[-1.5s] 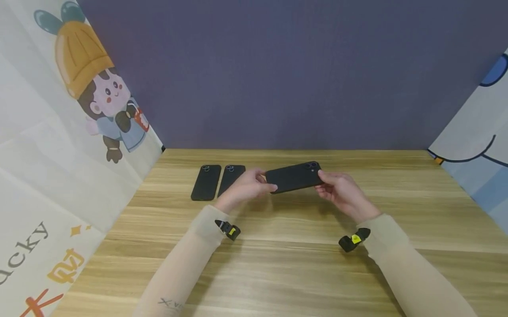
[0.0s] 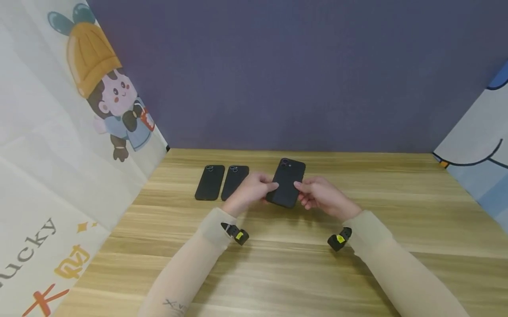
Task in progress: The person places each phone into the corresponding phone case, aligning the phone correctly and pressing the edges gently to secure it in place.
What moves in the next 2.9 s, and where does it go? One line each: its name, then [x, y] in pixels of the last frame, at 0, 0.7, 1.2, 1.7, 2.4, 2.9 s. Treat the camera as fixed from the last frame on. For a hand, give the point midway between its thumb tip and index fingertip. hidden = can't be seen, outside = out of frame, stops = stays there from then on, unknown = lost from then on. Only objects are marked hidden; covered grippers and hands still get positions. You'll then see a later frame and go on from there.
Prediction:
phone in black case: [286, 182] [280, 185] [275, 185] [270, 184] [262, 185] [263, 184]
left hand: [280, 188] [281, 195] [278, 200] [277, 198] [271, 196] [271, 195]
right hand: [298, 191] [289, 194] [284, 195] [287, 191] [293, 190] [295, 191]

